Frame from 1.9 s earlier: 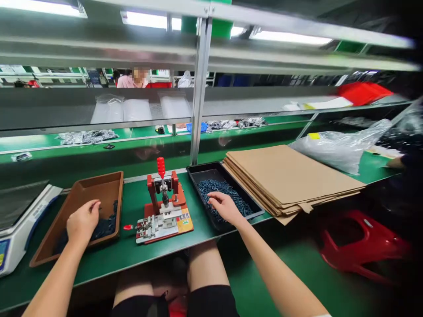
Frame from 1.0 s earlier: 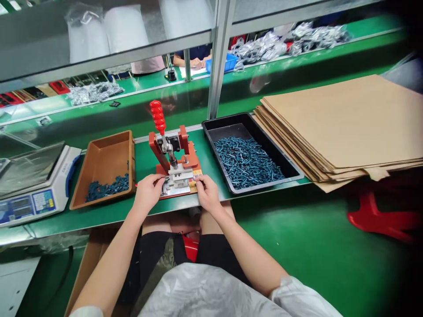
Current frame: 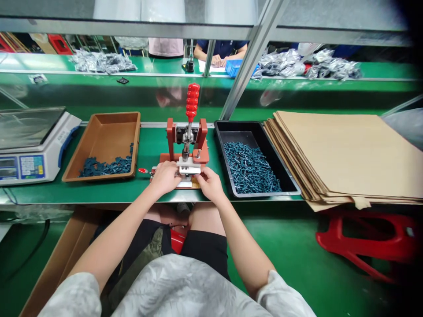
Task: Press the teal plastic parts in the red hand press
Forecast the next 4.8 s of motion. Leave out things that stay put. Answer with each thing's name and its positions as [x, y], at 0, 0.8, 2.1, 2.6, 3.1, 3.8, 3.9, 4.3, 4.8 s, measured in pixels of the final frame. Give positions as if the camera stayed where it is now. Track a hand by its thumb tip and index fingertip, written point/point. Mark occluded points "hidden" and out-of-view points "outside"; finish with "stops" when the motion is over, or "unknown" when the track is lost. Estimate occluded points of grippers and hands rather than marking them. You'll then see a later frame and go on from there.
red press lever handle: [192, 101] [192, 101] [197, 141] [186, 99] [191, 102] stops
left hand: [181, 175]/[181, 173] [182, 179]/[183, 175] [209, 140]/[211, 117] [188, 103]/[188, 82] [150, 161]/[161, 161] [123, 225]/[124, 222] [118, 228]/[118, 223] [129, 146]/[132, 144] unknown
right hand: [197, 175]/[194, 174] [189, 174]/[182, 172] [188, 173]/[184, 169] [192, 174]/[185, 171] [187, 172]/[182, 167] [220, 178]/[216, 171] [234, 168]/[233, 163] [237, 167]/[235, 169] [244, 160]/[241, 159]

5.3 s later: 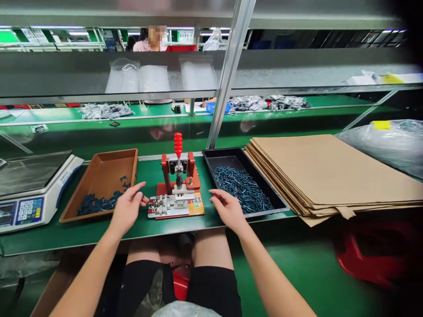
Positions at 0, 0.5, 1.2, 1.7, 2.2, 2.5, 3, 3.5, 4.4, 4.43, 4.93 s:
red press lever handle: [178, 144] [178, 144] [178, 144] [178, 144] [178, 144] [178, 144] [178, 144] [184, 175] [179, 155] stops
left hand: [143, 191]/[145, 183] [170, 199]/[174, 203] [177, 201]/[177, 202] [179, 208]/[178, 202] [173, 205]/[174, 200] [158, 190]/[157, 179] [182, 160]/[171, 143] [188, 167]/[192, 166] [152, 201]/[147, 194] [154, 206]/[145, 198] [176, 232]/[177, 225]
right hand: [212, 197]/[209, 192] [201, 202]/[198, 202] [196, 203]/[192, 202] [184, 201]/[179, 198] [185, 201]/[179, 198] [186, 202]/[180, 199] [186, 202]/[183, 199] unknown

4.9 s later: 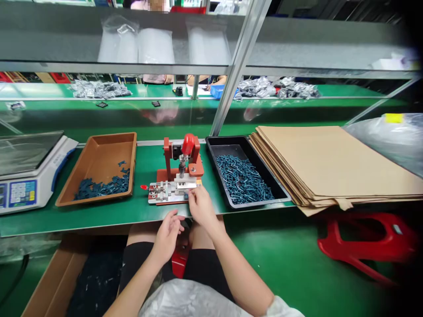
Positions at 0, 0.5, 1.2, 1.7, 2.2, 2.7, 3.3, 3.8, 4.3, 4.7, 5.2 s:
red press lever handle: [188, 144] [188, 144] [183, 126] stops
flat teal plastic part: [178, 220] [168, 228] [106, 276] hidden hidden hidden hidden hidden hidden hidden hidden
flat teal plastic part: hidden hidden hidden hidden hidden hidden [109, 179] [163, 194] [166, 184] [165, 179] hidden
left hand: [175, 219]/[175, 211] [169, 223]/[171, 226] [110, 262]/[108, 268] [102, 228]/[104, 224] unknown
right hand: [189, 195]/[184, 196] [188, 201]/[193, 182] [185, 122]/[181, 118] [229, 188]/[228, 188] [234, 180]/[232, 181] [213, 185]/[210, 179] [199, 186]/[197, 187] stops

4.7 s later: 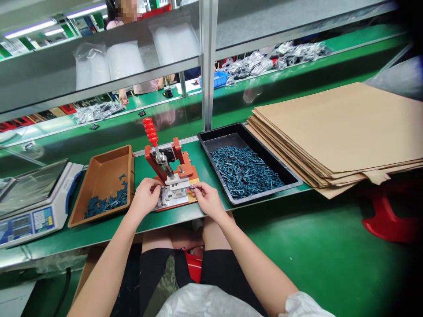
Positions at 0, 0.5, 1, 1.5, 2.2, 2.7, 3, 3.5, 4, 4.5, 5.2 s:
red press lever handle: [151, 131] [151, 131] [151, 131] [151, 131] [151, 131] [151, 131] [151, 131] [151, 131] [163, 173] [149, 136] [149, 136]
left hand: [158, 186]/[161, 187] [171, 191]/[174, 192] [178, 196]/[177, 193] [179, 199]/[177, 195] [178, 198]/[178, 195] [147, 194]/[144, 186] [167, 188]/[157, 174] [149, 162]/[137, 144] [172, 174]/[167, 162] [149, 165]/[141, 149] [147, 189]/[158, 187]
right hand: [195, 190]/[192, 188] [195, 189]/[193, 188] [190, 190]/[188, 188] [185, 189]/[182, 188] [183, 192]/[180, 188] [183, 192]/[179, 190] [183, 191]/[178, 189] [183, 190]/[177, 185] [186, 191]/[178, 187] [186, 194]/[176, 190] [182, 191]/[176, 188]

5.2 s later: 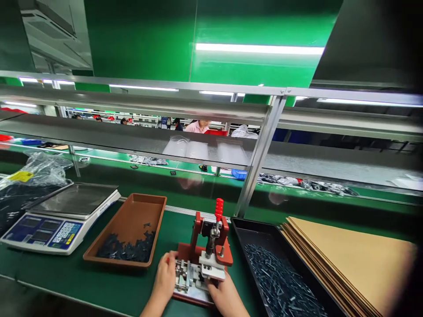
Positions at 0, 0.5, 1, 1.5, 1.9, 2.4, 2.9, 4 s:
left hand: [174, 252]/[180, 255] [167, 309]/[162, 286] outside [142, 252]/[142, 258] unknown
right hand: [209, 278]/[202, 269] [221, 287]/[219, 285] outside [266, 296]/[262, 292] [268, 291]/[270, 294] [273, 282]/[269, 280] [229, 293]/[221, 286] [219, 280]/[215, 281]

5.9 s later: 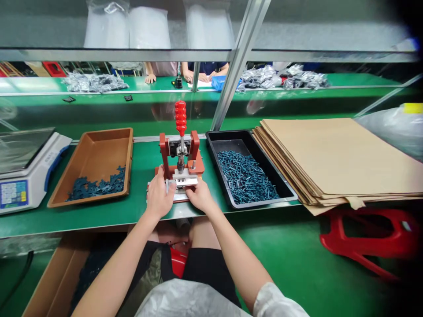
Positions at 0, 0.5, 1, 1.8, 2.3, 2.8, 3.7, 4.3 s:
red press lever handle: [180, 117] [180, 117] [186, 166] [181, 121] stops
small red-tipped toggle clamp: hidden hidden hidden [155, 188] [139, 186] [138, 190] stops
left hand: [169, 180]/[162, 165] [164, 168]/[154, 152] [202, 178]/[203, 160] [163, 185]/[161, 177] [142, 179]/[152, 179] [155, 223]/[142, 207] [108, 199]/[116, 193] [121, 169]/[121, 171]
right hand: [186, 187]/[180, 183] [187, 186]/[181, 181] [188, 186]/[183, 180] [186, 187]/[180, 179] [186, 185]/[177, 177] [194, 196]/[191, 198] [226, 176]/[224, 178] [235, 166]/[233, 173]

